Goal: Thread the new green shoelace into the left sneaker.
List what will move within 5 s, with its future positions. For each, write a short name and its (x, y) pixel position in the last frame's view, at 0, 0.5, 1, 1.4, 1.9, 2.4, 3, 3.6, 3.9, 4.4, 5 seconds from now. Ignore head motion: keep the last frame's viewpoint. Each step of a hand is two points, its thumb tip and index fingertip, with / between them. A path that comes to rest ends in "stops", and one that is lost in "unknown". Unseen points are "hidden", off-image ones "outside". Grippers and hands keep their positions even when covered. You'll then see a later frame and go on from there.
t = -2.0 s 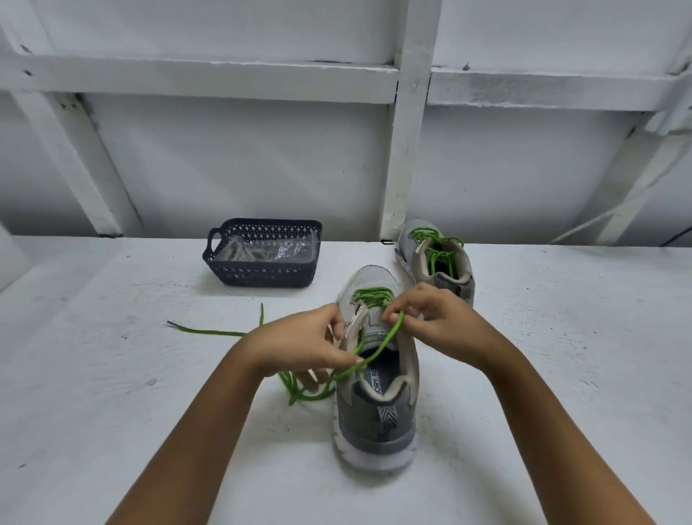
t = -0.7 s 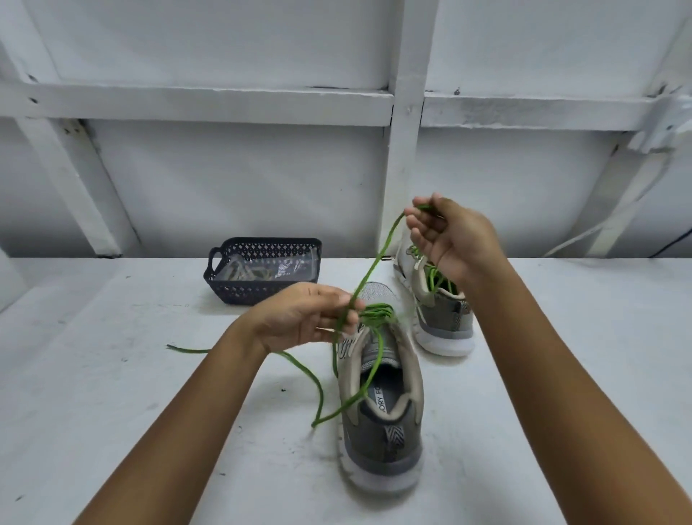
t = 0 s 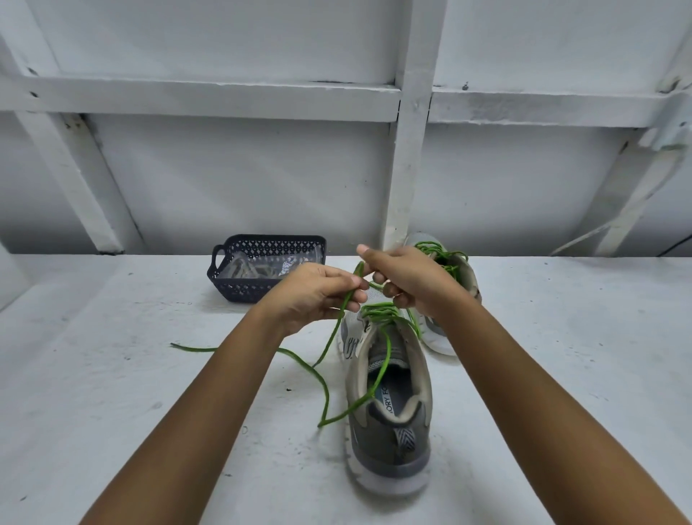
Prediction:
green shoelace: (357, 312) (364, 314) (355, 323) (360, 318) (362, 314) (361, 313) (382, 321) (369, 319) (376, 318) (376, 331) (381, 327)
left hand: (361, 280)/(371, 287) (346, 316)/(358, 320) (351, 308)/(355, 303) (358, 318)/(359, 316) (365, 317)/(364, 314) (373, 345)/(360, 297) (356, 345)/(361, 310) (357, 350)/(363, 315) (356, 346)/(365, 313) stops
right hand: (356, 246)/(357, 276) (402, 225)/(396, 237) (357, 310)/(383, 319) (372, 314)/(373, 323) (370, 317)/(365, 321) (377, 319)/(376, 329) (430, 264)/(433, 273) (372, 321)/(375, 317) (383, 307)/(380, 316) (375, 317)/(384, 328) (397, 315)/(402, 323)

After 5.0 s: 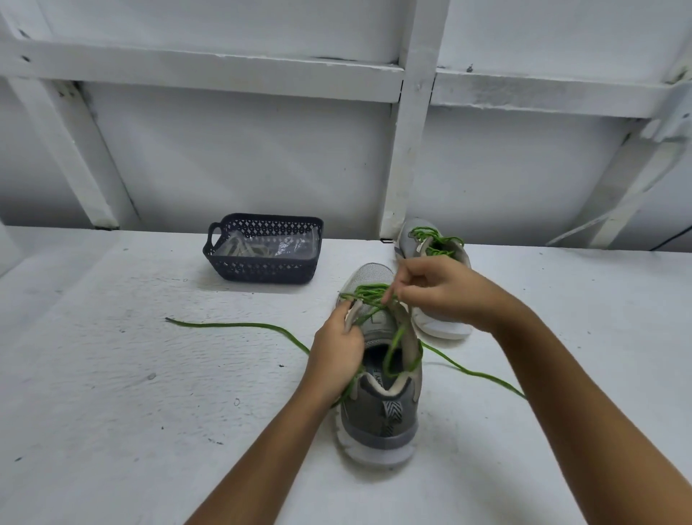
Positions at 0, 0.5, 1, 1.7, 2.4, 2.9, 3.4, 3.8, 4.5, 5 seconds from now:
green shoelace: (374, 305) (368, 307) (375, 306) (391, 279) (367, 289) (366, 289) (377, 292) stops
left hand: (351, 324)/(359, 294) (351, 326)/(357, 294) (352, 321)/(356, 292) (428, 311)/(429, 305) (320, 179)/(328, 182) (345, 204)/(353, 208) (383, 255)/(374, 286) (391, 305)/(389, 307) (380, 309)/(385, 294) (382, 307)/(390, 299)
right hand: (391, 294)/(395, 301) (367, 300)/(377, 295) (384, 309)/(385, 315) (395, 190)/(395, 187) (384, 258)/(383, 280) (389, 259)/(389, 275) (423, 277)/(408, 279) (406, 292)/(403, 286) (402, 293)/(401, 288) (401, 293)/(395, 287)

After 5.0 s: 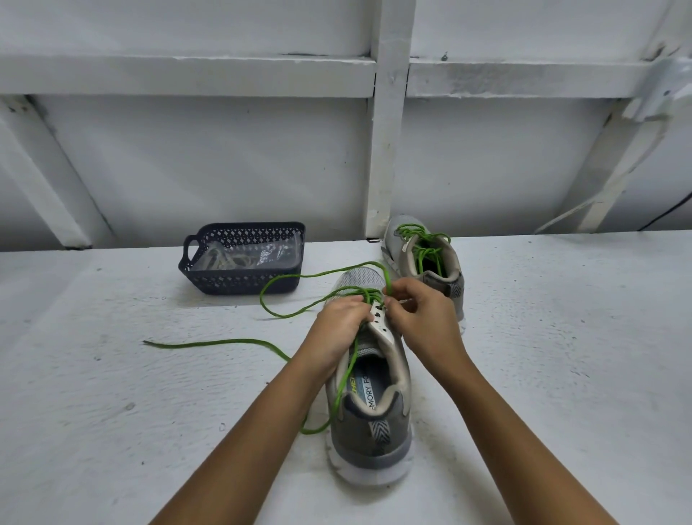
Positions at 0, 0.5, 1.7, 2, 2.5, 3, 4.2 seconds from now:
green shoelace: (359, 296) (357, 294) (353, 307) (343, 326) (331, 321) (339, 357) (347, 336)
left hand: (370, 313)/(378, 304) (370, 306)/(383, 311) (331, 290)/(331, 261) (377, 300)/(375, 304) (315, 272)/(313, 282) (378, 299)/(379, 307) (352, 320)/(353, 328)
right hand: (388, 297)/(382, 292) (383, 298)/(376, 302) (387, 306)/(391, 298) (389, 308)/(391, 300) (388, 307)/(388, 303) (392, 307)/(392, 314) (389, 306)/(389, 320)

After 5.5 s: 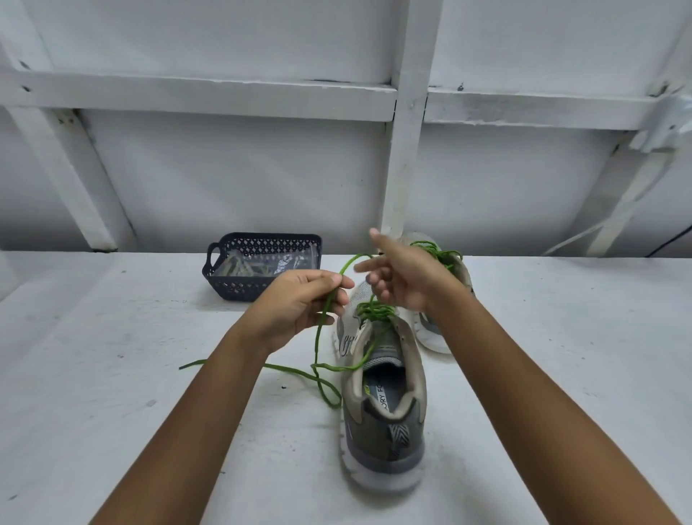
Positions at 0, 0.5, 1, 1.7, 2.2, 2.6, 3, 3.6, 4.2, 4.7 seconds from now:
green shoelace: (351, 319) (364, 311) stops
left hand: (341, 278)/(356, 287) (348, 297)/(362, 306) (345, 306)/(357, 298) (351, 316)/(353, 312) (360, 317)/(359, 315) (361, 317)/(361, 315) (363, 316)/(363, 313) (358, 318)/(358, 315) (363, 318)/(365, 317) (361, 340)/(365, 314)
right hand: (368, 232)/(357, 270) (382, 226)/(380, 235) (369, 255)/(363, 276) (371, 323)/(369, 332) (372, 322)/(367, 326) (373, 321)/(367, 326) (374, 321)/(367, 328) (374, 321)/(369, 331) (377, 321)/(367, 326) (370, 326)/(369, 331)

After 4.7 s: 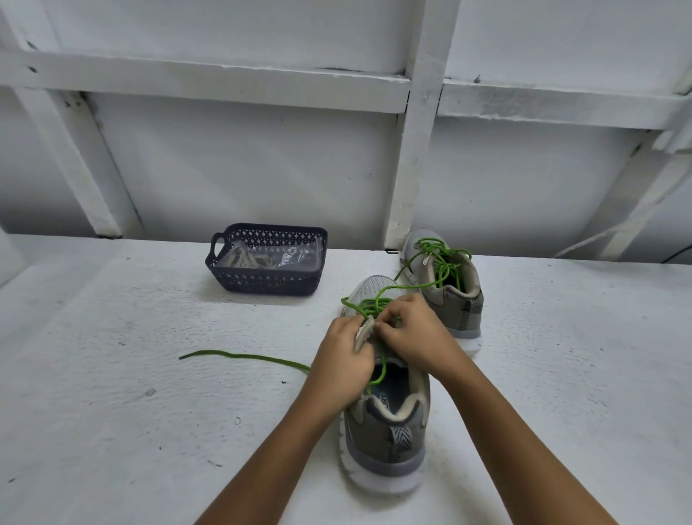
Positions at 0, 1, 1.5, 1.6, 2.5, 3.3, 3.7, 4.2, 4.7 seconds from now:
green shoelace: (371, 307) (373, 310) (373, 309) (381, 315) (388, 321) (378, 315) (382, 312) (391, 308) (370, 307)
left hand: (364, 338)/(369, 312) (359, 338)/(370, 317) (358, 336)/(373, 317) (358, 334)/(369, 314) (360, 336)/(366, 310) (361, 332)/(358, 302) (366, 333)/(367, 303) (422, 329)/(412, 326) (331, 218)/(351, 239)
right hand: (374, 323)/(372, 329) (367, 321)/(371, 321) (378, 323)/(379, 334) (397, 320)/(405, 336) (431, 312)/(429, 331) (382, 332)/(384, 342) (391, 285)/(394, 304) (389, 246)/(379, 233) (386, 285)/(362, 304)

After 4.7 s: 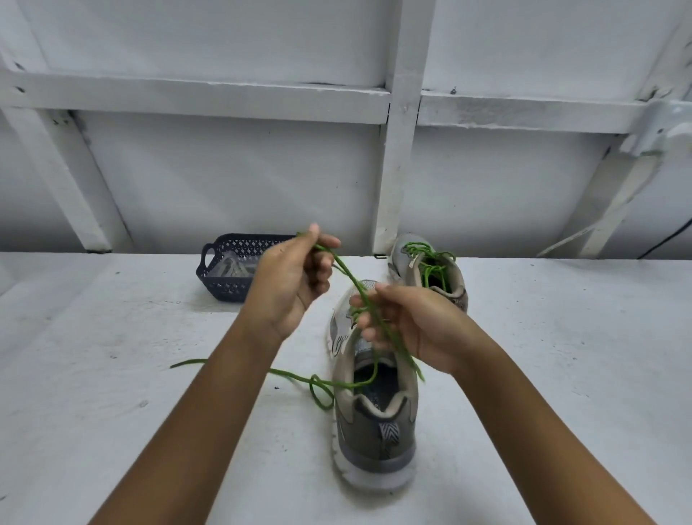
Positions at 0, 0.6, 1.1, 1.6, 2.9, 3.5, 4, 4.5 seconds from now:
green shoelace: (357, 308) (363, 318) (361, 314) (367, 310) (370, 312) (364, 320) (357, 324) (370, 330)
left hand: (316, 225)/(336, 244) (361, 277)/(377, 289) (319, 233)/(338, 243) (403, 319)/(387, 331) (376, 324)/(379, 319) (332, 295)/(335, 303) (335, 301)/(337, 306) (370, 309)/(373, 322)
right hand: (372, 287)/(350, 307) (369, 293)/(364, 315) (391, 307)/(376, 317) (411, 303)/(399, 298) (393, 318)/(386, 326) (393, 319)/(386, 327) (395, 318)/(388, 321) (396, 317)/(389, 321)

